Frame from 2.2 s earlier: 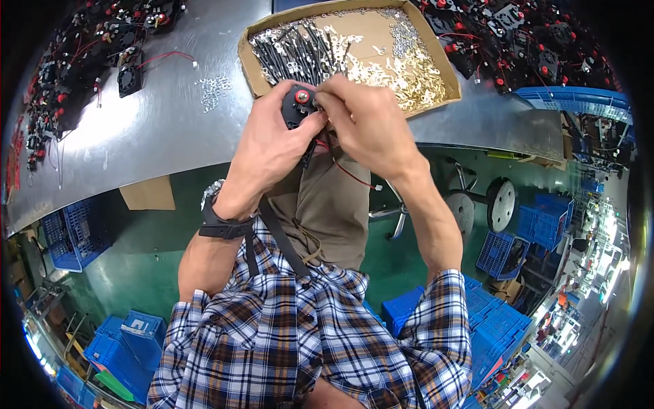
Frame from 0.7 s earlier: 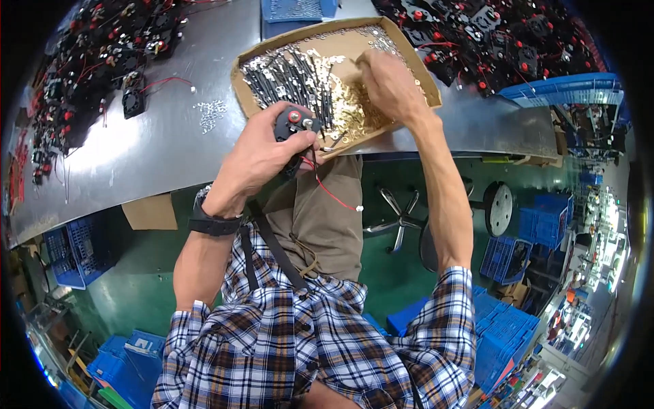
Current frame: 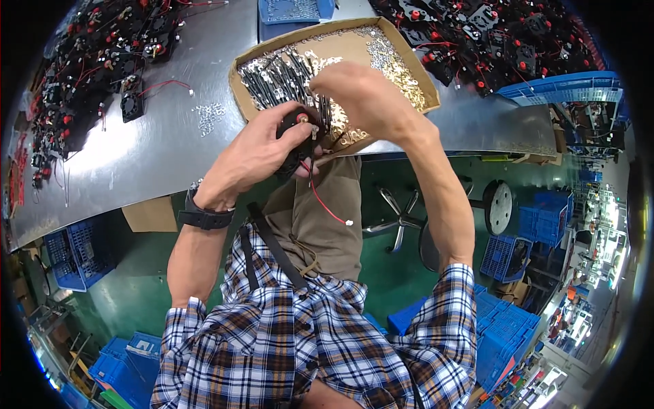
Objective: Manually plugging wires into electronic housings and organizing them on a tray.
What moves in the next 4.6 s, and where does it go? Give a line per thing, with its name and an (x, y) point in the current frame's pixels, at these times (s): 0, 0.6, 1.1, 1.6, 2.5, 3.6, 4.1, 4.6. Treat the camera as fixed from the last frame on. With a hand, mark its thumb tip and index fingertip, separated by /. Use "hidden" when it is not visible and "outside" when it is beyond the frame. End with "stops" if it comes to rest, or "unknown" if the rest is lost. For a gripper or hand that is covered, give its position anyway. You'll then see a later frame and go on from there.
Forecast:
black fan housing with red terminal and wire: (296, 135) (289, 138) (281, 144) (251, 179) (225, 180) (286, 153) (284, 150) (284, 147)
left hand: (314, 125)/(320, 124) (298, 122)/(310, 120) (284, 130)/(296, 120) (254, 168)/(266, 150) (230, 167)/(239, 152) (300, 141)/(303, 136) (301, 138)/(305, 137) (299, 135)/(303, 131)
right hand: (333, 93)/(322, 85) (331, 41)/(332, 42) (323, 36)/(333, 38) (244, 115)/(244, 106) (229, 138)/(231, 133) (297, 135)/(294, 129) stops

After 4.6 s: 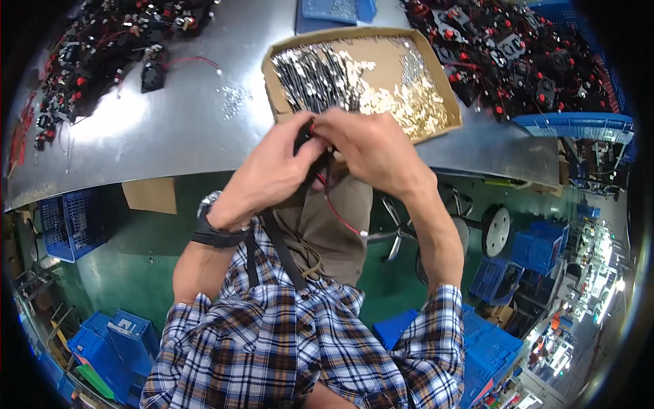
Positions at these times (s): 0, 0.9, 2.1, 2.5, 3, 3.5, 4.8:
black fan housing with red terminal and wire: (309, 145) (322, 143) (311, 140) (309, 140) (312, 141) (310, 140) (307, 144)
right hand: (326, 132)/(323, 126) (340, 142)/(329, 126) (328, 133)/(329, 134) (330, 135)/(325, 119) (328, 133)/(328, 128) (329, 130)/(332, 134) (322, 139)/(327, 132)

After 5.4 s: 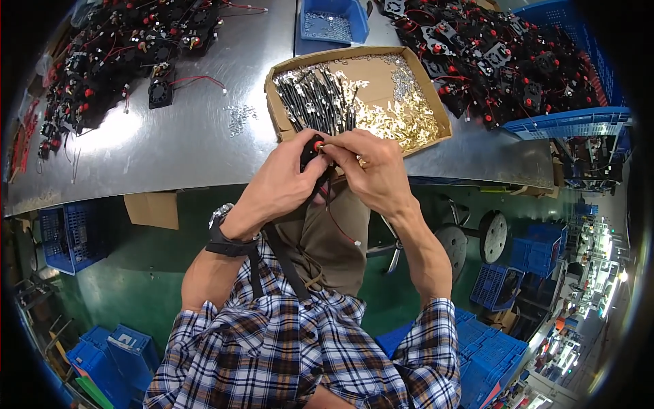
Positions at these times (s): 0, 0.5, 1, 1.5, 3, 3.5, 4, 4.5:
black fan housing with red terminal and wire: (315, 157) (312, 155) (315, 157) (310, 156) (210, 92) outside outside outside
black fan housing with red terminal and wire: hidden hidden hidden hidden (454, 104) (448, 111) (364, 142) (277, 177)
left hand: (330, 157)/(332, 151) (326, 154)/(329, 150) (329, 153)/(333, 148) (326, 152)/(328, 147) (197, 69)/(203, 62) (149, 13)/outside (329, 153)/(331, 121) (291, 173)/(287, 146)
right hand: (332, 150)/(328, 142) (326, 142)/(331, 146) (329, 145)/(326, 140) (325, 146)/(322, 140) (448, 116)/(459, 105) (455, 113)/(459, 111) (368, 169)/(391, 134) (347, 132)/(355, 135)

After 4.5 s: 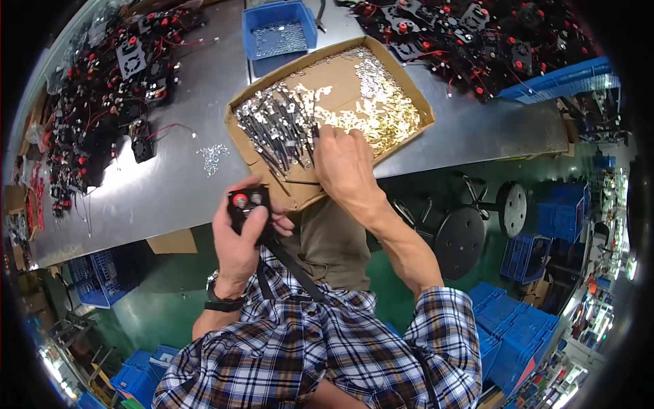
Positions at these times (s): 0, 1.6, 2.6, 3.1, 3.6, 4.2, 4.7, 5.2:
black fan housing with red terminal and wire: (250, 210) (204, 232) (228, 204) (241, 199) (280, 181) stops
short black wire with ring terminals: (316, 132) (232, 231) (259, 223) (274, 219) (312, 184) (313, 183) (309, 202) (307, 201)
left hand: (259, 206)/(256, 176) (213, 220)/(209, 209) (243, 201)/(240, 189) (257, 200)/(257, 188) (298, 183)/(296, 172) stops
right hand: (317, 144)/(326, 145) (240, 188)/(234, 182) (252, 204)/(239, 195) (280, 197)/(256, 185) (378, 91)/(375, 84) (362, 84)/(364, 80) (301, 169)/(307, 169) (301, 170)/(305, 172)

